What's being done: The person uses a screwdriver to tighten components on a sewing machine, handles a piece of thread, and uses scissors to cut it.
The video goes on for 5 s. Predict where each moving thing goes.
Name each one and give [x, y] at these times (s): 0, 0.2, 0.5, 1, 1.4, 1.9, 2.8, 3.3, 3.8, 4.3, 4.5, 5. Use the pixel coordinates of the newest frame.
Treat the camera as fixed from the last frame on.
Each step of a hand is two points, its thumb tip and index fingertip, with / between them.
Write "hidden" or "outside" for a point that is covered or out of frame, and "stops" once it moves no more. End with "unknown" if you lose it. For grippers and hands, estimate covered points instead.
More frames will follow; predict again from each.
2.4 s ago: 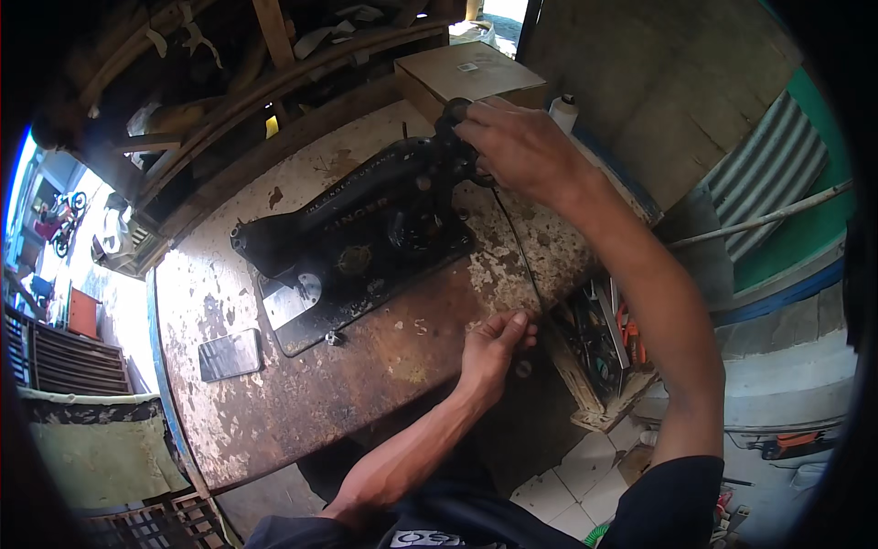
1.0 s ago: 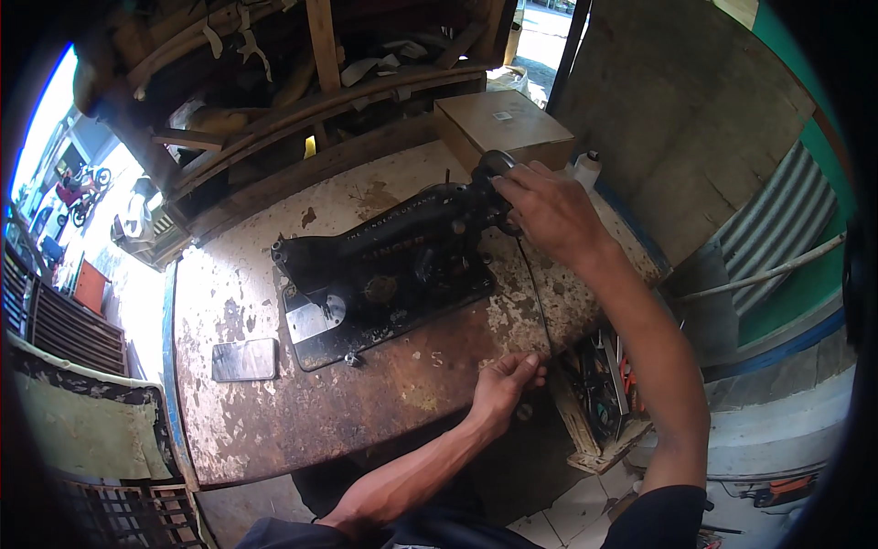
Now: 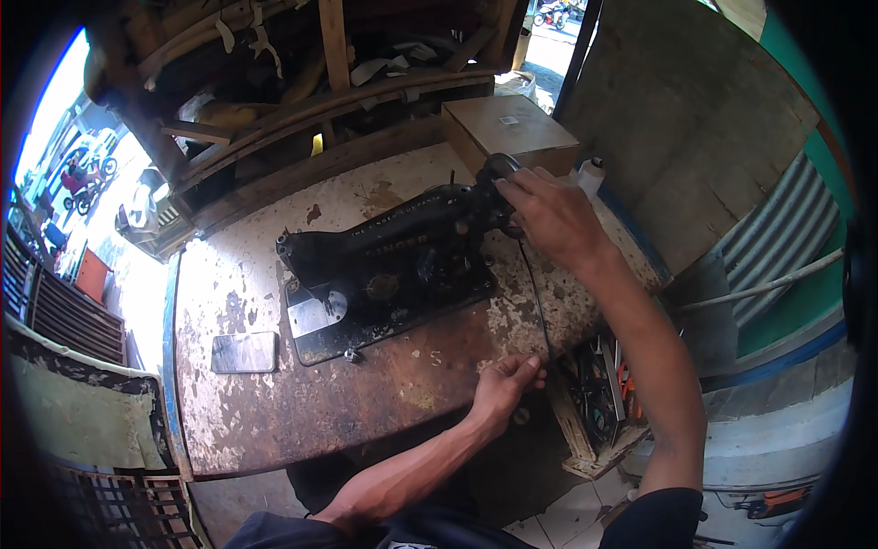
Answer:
left hand: [537, 359]/[542, 363] [538, 358]/[544, 362] [536, 359]/[543, 363] [536, 359]/[542, 362] [536, 360]/[542, 362] [536, 360]/[541, 363] [536, 358]/[541, 363] [532, 372]/[536, 368] [417, 481]/[415, 467] [482, 477]/[491, 472] [452, 482]/[455, 476] [476, 468]/[474, 457]
right hand: [521, 203]/[508, 187] [523, 210]/[508, 185] [519, 201]/[512, 193] [519, 214]/[504, 183] [517, 200]/[514, 196] [517, 207]/[508, 189] [519, 214]/[503, 184] [529, 214]/[515, 190] [484, 447]/[489, 446] [495, 388]/[500, 387] [478, 416]/[483, 419] [430, 450]/[434, 448]

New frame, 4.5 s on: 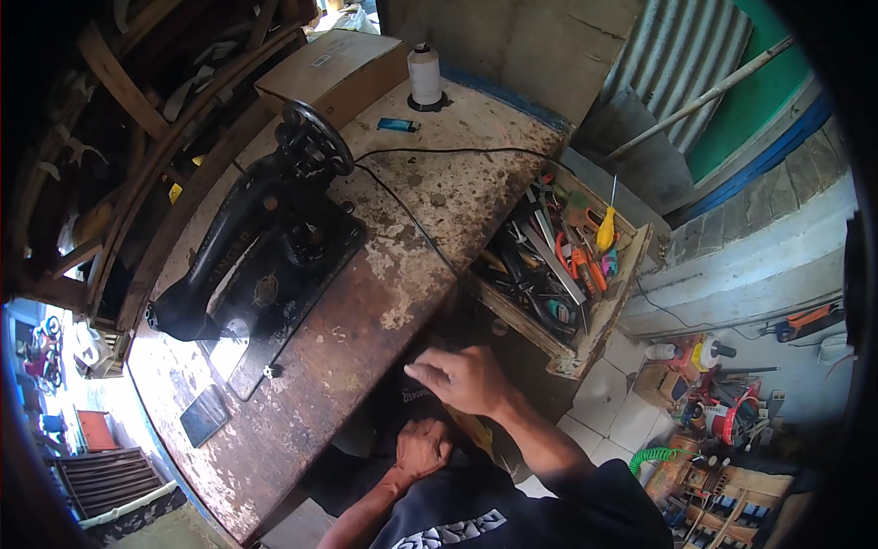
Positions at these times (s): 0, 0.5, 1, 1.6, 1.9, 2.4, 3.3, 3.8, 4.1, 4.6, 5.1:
left hand: [446, 435]/[445, 427] [466, 407]/[459, 396] [455, 408]/[452, 397] [114, 262]/[115, 259] [104, 208]/[103, 207] [113, 208]/[111, 202] [120, 207]/[119, 208] [129, 247]/[133, 246] [274, 335]/[281, 335] [332, 255]/[330, 251] [289, 160]/[278, 158]
right hand: [409, 372]/[419, 371] [387, 425]/[391, 420] [333, 463]/[331, 455] [309, 381]/[314, 371] [308, 379]/[315, 375] [295, 357]/[303, 356] [290, 369]/[299, 371] [283, 370]/[282, 355] [285, 360]/[274, 322] [379, 302]/[380, 288] [376, 293]/[376, 286]

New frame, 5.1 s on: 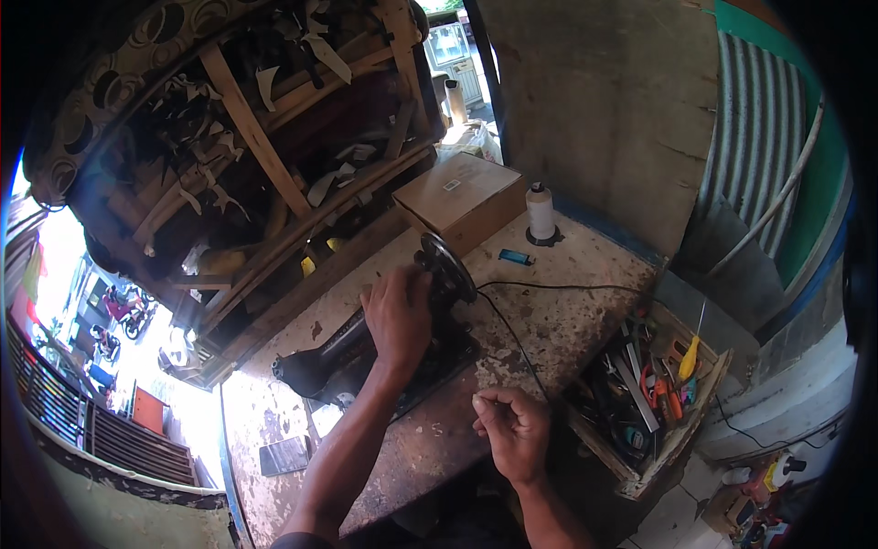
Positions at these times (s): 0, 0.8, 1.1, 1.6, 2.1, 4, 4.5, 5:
yellow-handled screwdriver: [691, 351] [691, 351] [691, 351] [691, 351] [691, 351] [523, 251] [509, 237] [513, 232]
left hand: [426, 281]/[417, 276] [442, 301]/[428, 293] [436, 295]/[430, 293] [413, 300]/[406, 299] [400, 294]/[393, 292] [436, 319]/[422, 305] [432, 315]/[417, 297] [437, 309]/[418, 276]
right hand: [480, 403]/[481, 398] [494, 352]/[494, 350] [497, 357]/[500, 354] [499, 381]/[503, 369] [492, 385]/[495, 374] [546, 245]/[537, 233] [529, 230]/[520, 219] [535, 203]/[520, 201]

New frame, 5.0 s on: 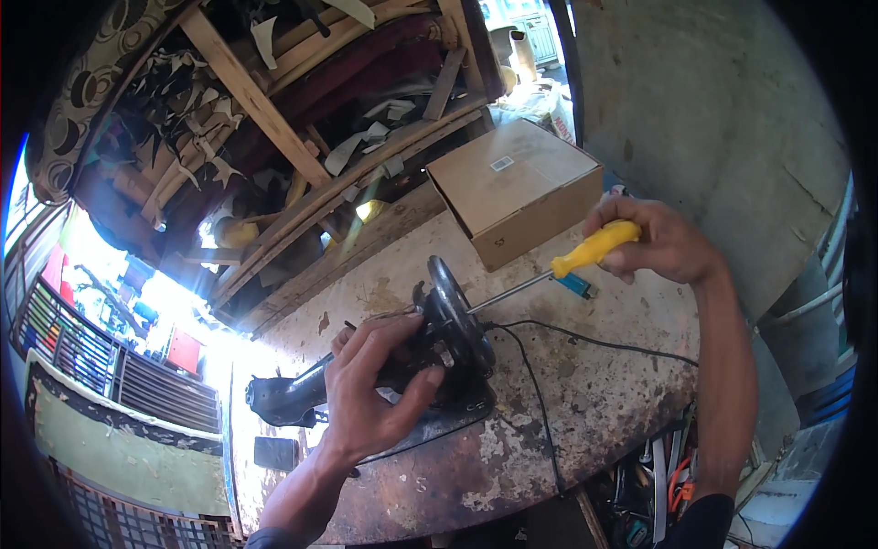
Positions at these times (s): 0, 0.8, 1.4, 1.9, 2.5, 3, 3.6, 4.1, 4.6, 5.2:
yellow-handled screwdriver: [571, 262] [571, 280] [587, 327] [597, 331] [577, 309] [608, 360] [598, 349] [609, 332] [594, 341] [578, 324]
left hand: [433, 373]/[414, 322] [369, 364]/[363, 321] [403, 379]/[400, 330] [402, 361]/[395, 329] [401, 370]/[398, 336] [450, 438]/[375, 337] [451, 436]/[373, 342] [456, 430]/[373, 333] [449, 432]/[369, 334] [447, 429]/[369, 330]
right hand: [610, 233]/[588, 219] [593, 286]/[582, 254] [582, 304]/[545, 278] [588, 289]/[586, 293] [562, 269]/[558, 287] [622, 327]/[594, 328] [617, 316]/[578, 303] [618, 312]/[562, 303] [614, 307]/[574, 302] [600, 287]/[571, 281]

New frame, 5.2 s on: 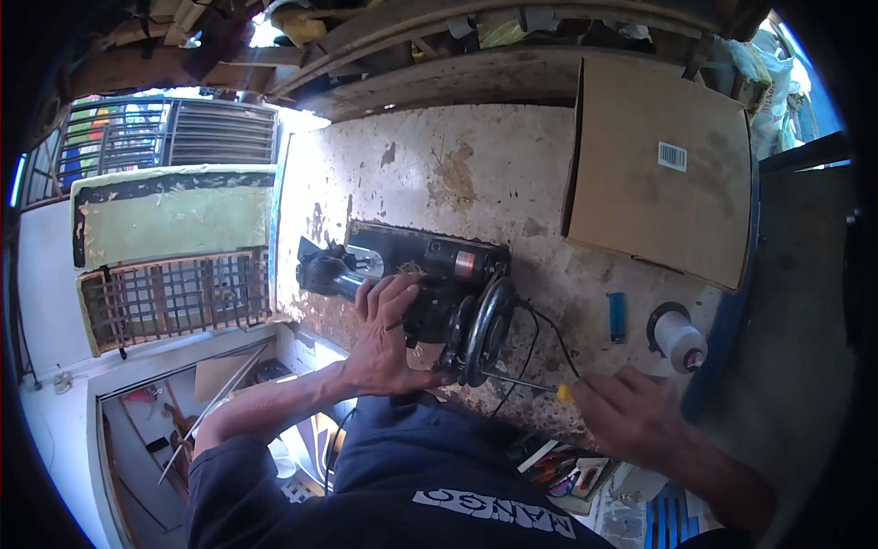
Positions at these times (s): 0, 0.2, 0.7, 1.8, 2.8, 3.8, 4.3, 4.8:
yellow-handled screwdriver: [564, 393] [568, 397] [568, 396] [548, 397] [545, 424] [565, 426] [622, 430] [619, 414]
left hand: [441, 374]/[415, 284] [444, 382]/[417, 289] [444, 378]/[416, 288] [444, 375]/[419, 285] [445, 375]/[422, 287] [436, 375]/[421, 289] [442, 379]/[428, 289] [436, 378]/[420, 301]
right hand: [584, 413]/[576, 391] [588, 407]/[561, 393] [584, 405]/[567, 377] [555, 416]/[546, 396] [550, 446]/[535, 418] [564, 443]/[567, 428] [616, 441]/[616, 432] [605, 422]/[633, 417]

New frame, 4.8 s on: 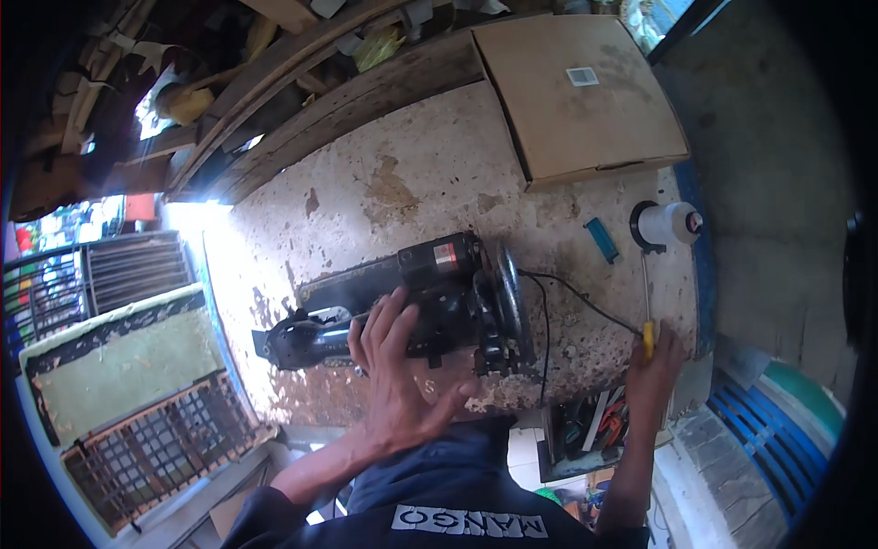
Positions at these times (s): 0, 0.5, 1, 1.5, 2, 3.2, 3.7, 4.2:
yellow-handled screwdriver: [648, 329] [599, 398] [599, 398] hidden hidden hidden hidden hidden
left hand: [475, 391]/[418, 316] [515, 377]/[530, 364] [529, 368]/[547, 364] [538, 373]/[554, 369] stops
right hand: [641, 344]/[662, 323] [532, 366]/[512, 324] [542, 333]/[516, 313] [534, 327]/[521, 314] [539, 320]/[515, 303] [529, 333]/[519, 319] [532, 332]/[518, 318] [536, 329]/[519, 314]

